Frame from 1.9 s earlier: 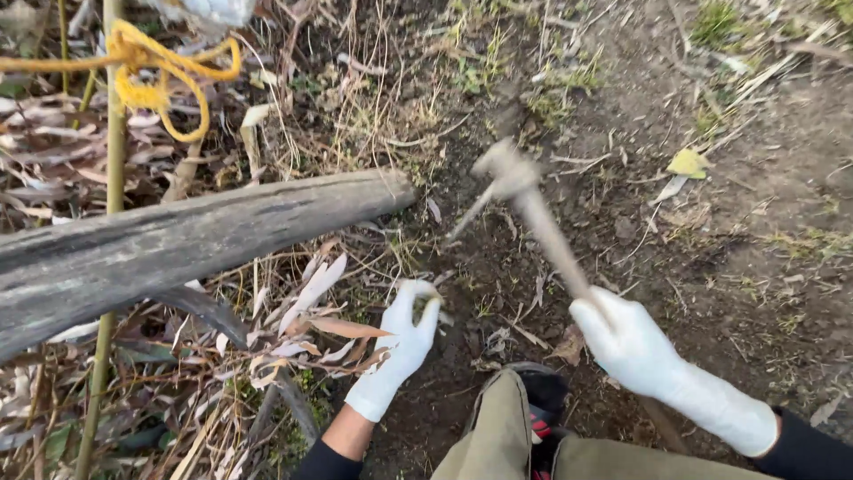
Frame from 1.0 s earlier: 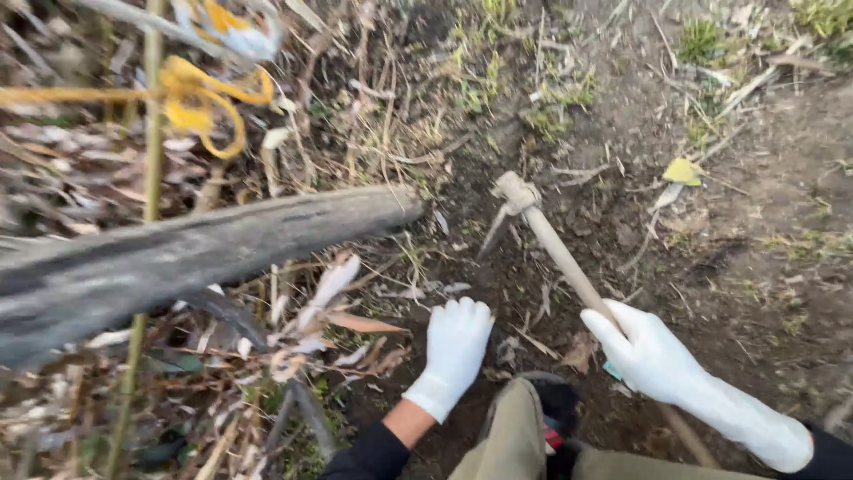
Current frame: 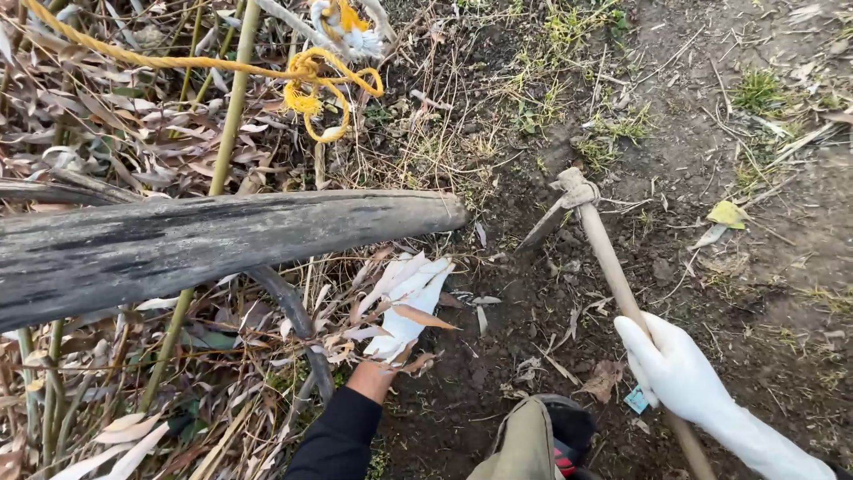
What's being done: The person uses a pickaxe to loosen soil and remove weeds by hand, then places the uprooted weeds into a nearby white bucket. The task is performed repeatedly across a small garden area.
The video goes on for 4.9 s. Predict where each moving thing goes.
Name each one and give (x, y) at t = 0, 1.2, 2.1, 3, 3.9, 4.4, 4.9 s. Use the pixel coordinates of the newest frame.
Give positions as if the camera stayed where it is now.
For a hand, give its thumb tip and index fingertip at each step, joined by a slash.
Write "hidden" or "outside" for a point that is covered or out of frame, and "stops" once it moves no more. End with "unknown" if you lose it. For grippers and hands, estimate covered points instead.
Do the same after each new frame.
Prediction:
small pickaxe with wooden handle: (610, 269) (652, 269) (664, 267) (693, 224) (753, 239) (803, 258) (763, 253)
left hand: (398, 306)/(465, 323) (502, 236)/(491, 244) (503, 248)/(490, 261) (631, 229)/(640, 221) (667, 177)/(644, 204) (560, 217)/(547, 238) (660, 205)/(659, 224)
right hand: (619, 320)/(636, 360) (646, 312)/(659, 351) (658, 308)/(653, 342) (693, 226)/(680, 233) (812, 306)/(790, 303) (753, 344)/(729, 346) outside

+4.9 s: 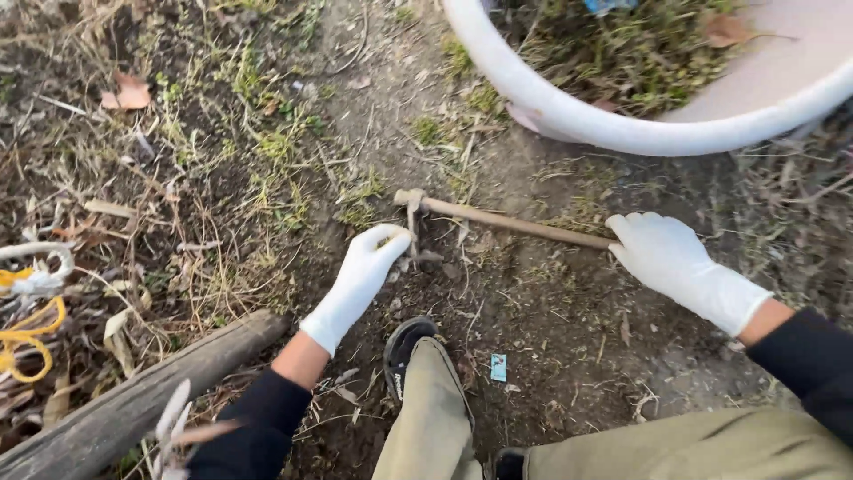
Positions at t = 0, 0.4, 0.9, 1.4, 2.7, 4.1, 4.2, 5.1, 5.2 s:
small pickaxe with wooden handle: (507, 223) (516, 222) (490, 270) (480, 260) hidden (669, 212) (646, 241) (714, 236) (706, 234)
large white plastic bucket: (660, 60) (660, 60) (660, 60) outside outside stops
left hand: (408, 238)/(414, 251) (406, 93)/(410, 97) (505, 16)/(501, 84) (426, 19)/(429, 23) outside (545, 248)/(551, 236) (547, 244)/(552, 235) (550, 195)/(546, 196) (538, 191)/(533, 197)
right hand: (611, 246)/(614, 231) (620, 275)/(634, 252) (558, 335)/(559, 325) (558, 332)/(561, 309) unknown

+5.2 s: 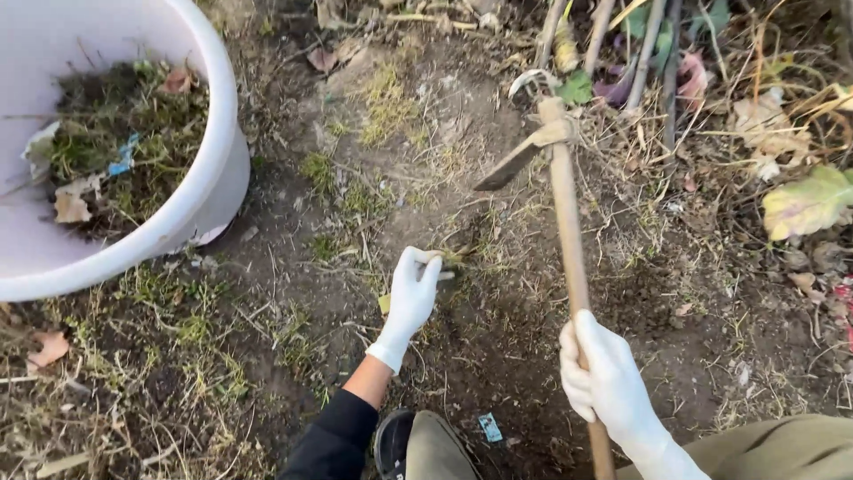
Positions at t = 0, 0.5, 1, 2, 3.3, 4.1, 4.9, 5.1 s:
small pickaxe with wooden handle: (572, 253) (541, 268) (536, 284) (562, 260) (559, 288) (563, 294) (541, 321) (547, 300)
tuft of uprooted weeds: (450, 259) (447, 262) (428, 263) (420, 277) hidden hidden (416, 291) (438, 292)
left hand: (437, 258)/(436, 265) (459, 259)/(458, 256) (416, 266)/(432, 255) (428, 270)/(430, 269) (479, 278)/(477, 275) (481, 285)/(472, 260) (413, 283)/(415, 274) (445, 287)/(450, 272)
right hand: (575, 314)/(570, 364) (548, 330)/(550, 373) (548, 333)/(550, 377) (566, 329)/(558, 376) (565, 346)/(557, 390) (564, 367)/(553, 418) (545, 390)/(548, 427) (544, 375)/(545, 416)

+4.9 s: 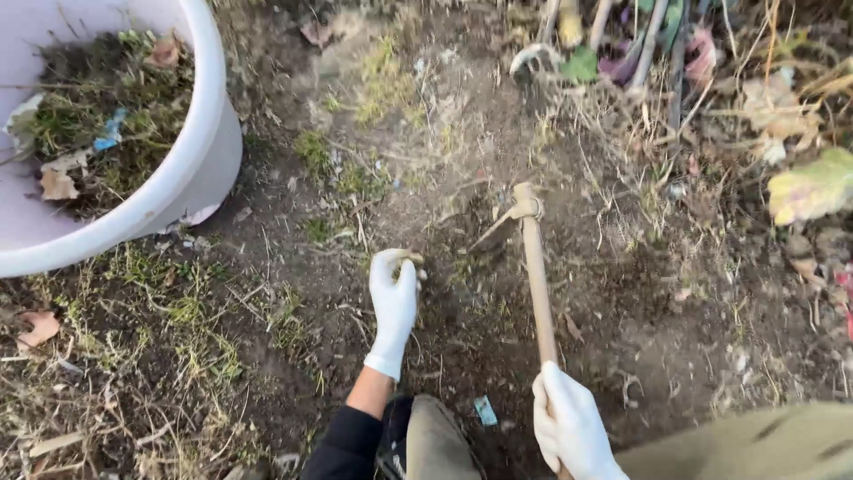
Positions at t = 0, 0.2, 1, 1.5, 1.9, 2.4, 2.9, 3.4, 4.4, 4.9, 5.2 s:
small pickaxe with wooden handle: (540, 300) (546, 279) (553, 264) (541, 268) (519, 284) (551, 272) (521, 280) (549, 269) (577, 266) (518, 253) (519, 270)
tuft of uprooted weeds: (413, 268) (435, 270) (396, 269) (412, 296) (414, 292) (458, 280) (402, 287) hidden hidden (423, 287) (414, 272)
left hand: (410, 261)/(412, 251) (442, 265)/(448, 250) (394, 257)/(400, 255) (409, 288)/(420, 278) (412, 290)/(423, 282) (468, 276)/(464, 269) (400, 282)/(401, 268) (459, 277)/(455, 271) (460, 278)/(457, 272) (433, 278)/(434, 278) (423, 269)/(423, 253)
right hand: (542, 368)/(543, 404) (541, 354)/(540, 394) (554, 339)/(540, 384) (542, 349)/(539, 384) (526, 364)/(528, 384) (552, 340)/(541, 382) (529, 360)/(526, 398) (550, 338)/(538, 379) (575, 336)/(558, 377) (525, 330)/(519, 373) (528, 331)/(515, 374)

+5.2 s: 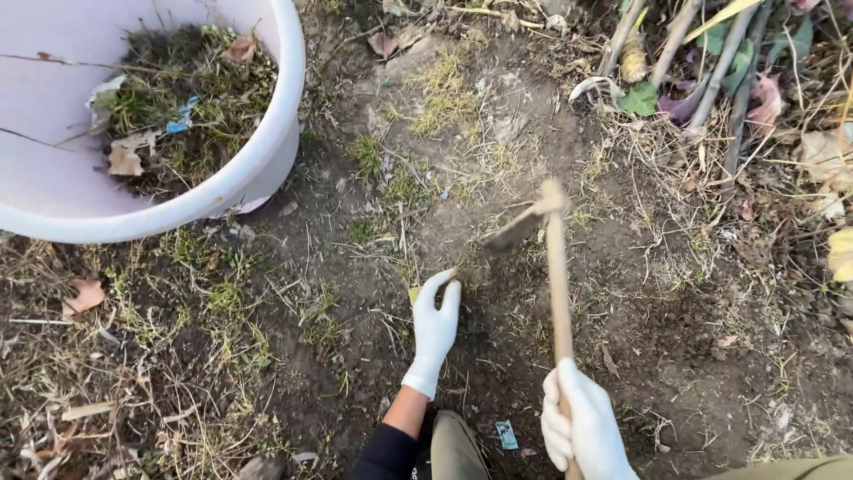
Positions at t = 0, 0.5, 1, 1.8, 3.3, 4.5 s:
small pickaxe with wooden handle: (560, 300) (571, 297) (517, 314) (547, 299) (552, 308) (547, 314)
tuft of uprooted weeds: (446, 289) (471, 277) (422, 295) (436, 304) hidden hidden
left hand: (456, 287)/(456, 271) (477, 268)/(477, 264) (413, 291)/(422, 277) (435, 299)/(440, 298) (491, 306)/(487, 294) (465, 328)/(462, 334)
right hand: (563, 363)/(547, 405) (570, 361)/(557, 402) (526, 354)/(520, 395) (557, 372)/(551, 418) stops

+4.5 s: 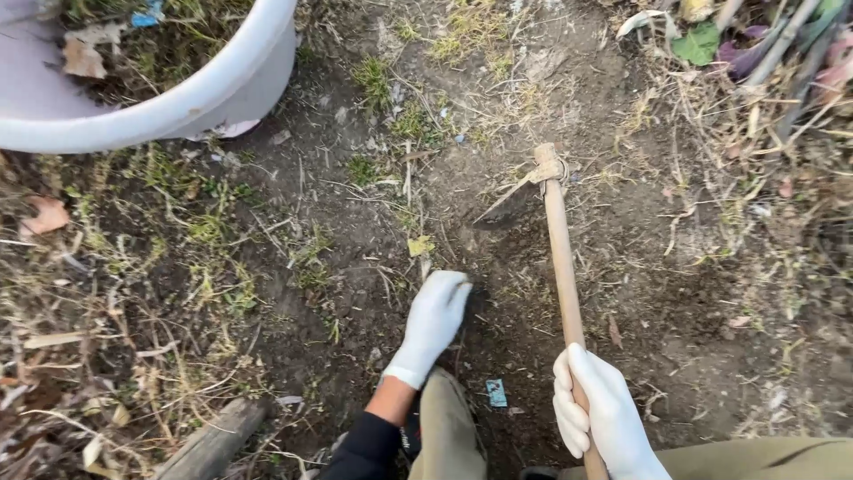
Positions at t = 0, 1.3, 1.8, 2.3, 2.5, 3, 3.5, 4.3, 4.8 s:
small pickaxe with wooden handle: (565, 280) (655, 336) (653, 350) (605, 384) (697, 371) (742, 343) (678, 325) (700, 326) (653, 324)
tuft of uprooted weeds: hidden hidden (498, 276) (494, 278) (492, 278) (488, 280) (482, 264) (472, 240) hidden
left hand: (468, 286)/(464, 291) (553, 298)/(545, 269) (504, 267)/(509, 262) (546, 315)/(548, 294) (566, 337)/(566, 315) (487, 268)/(495, 272) (536, 277)/(537, 255) (471, 231)/(476, 247) (515, 295)/(509, 265)
right hand: (568, 345)/(561, 388) (642, 428)/(613, 459) (614, 456)/outside outside outside (685, 449)/(664, 461) (645, 409)/(628, 439) (649, 438)/(636, 455) (612, 420)/(597, 450)

